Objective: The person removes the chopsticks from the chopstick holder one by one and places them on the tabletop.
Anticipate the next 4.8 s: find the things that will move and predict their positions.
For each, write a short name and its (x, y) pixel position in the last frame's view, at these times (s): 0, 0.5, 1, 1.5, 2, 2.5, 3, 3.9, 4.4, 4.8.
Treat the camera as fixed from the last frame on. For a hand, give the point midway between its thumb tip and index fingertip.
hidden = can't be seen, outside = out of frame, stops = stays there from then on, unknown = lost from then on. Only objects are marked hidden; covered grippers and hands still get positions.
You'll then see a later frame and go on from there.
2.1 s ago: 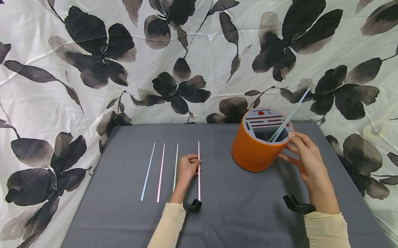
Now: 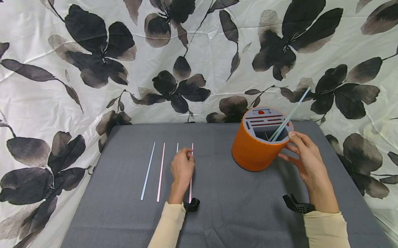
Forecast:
pale green chopstick: (280, 127) (280, 127) (280, 127) (280, 127) (280, 127) (286, 121) (290, 122) (287, 123) (284, 117) (287, 109)
left hand: (197, 153) (216, 142) (249, 133) (276, 129) (294, 121) (294, 121) (293, 122) (294, 125) (292, 115) (295, 107)

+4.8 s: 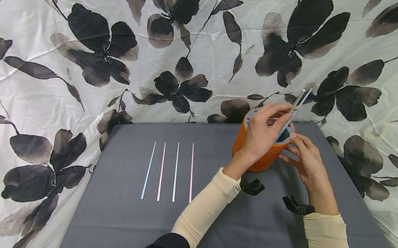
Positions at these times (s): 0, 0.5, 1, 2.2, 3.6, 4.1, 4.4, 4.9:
pale green chopstick: (289, 114) (287, 109) (260, 107) (223, 164) (206, 172) (207, 173) (207, 173) (204, 177)
left hand: (298, 112) (298, 107) (273, 105) (229, 148) (212, 159) (212, 160) (212, 160) (220, 144)

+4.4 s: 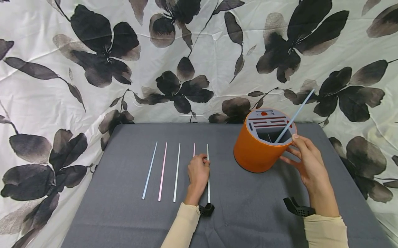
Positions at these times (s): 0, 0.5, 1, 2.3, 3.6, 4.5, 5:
light blue chopstick: (294, 116) (294, 116) (294, 116) (294, 121) (298, 125) (289, 95) (284, 102)
left hand: (213, 159) (221, 144) (239, 135) (292, 131) (299, 131) (293, 103) (286, 110)

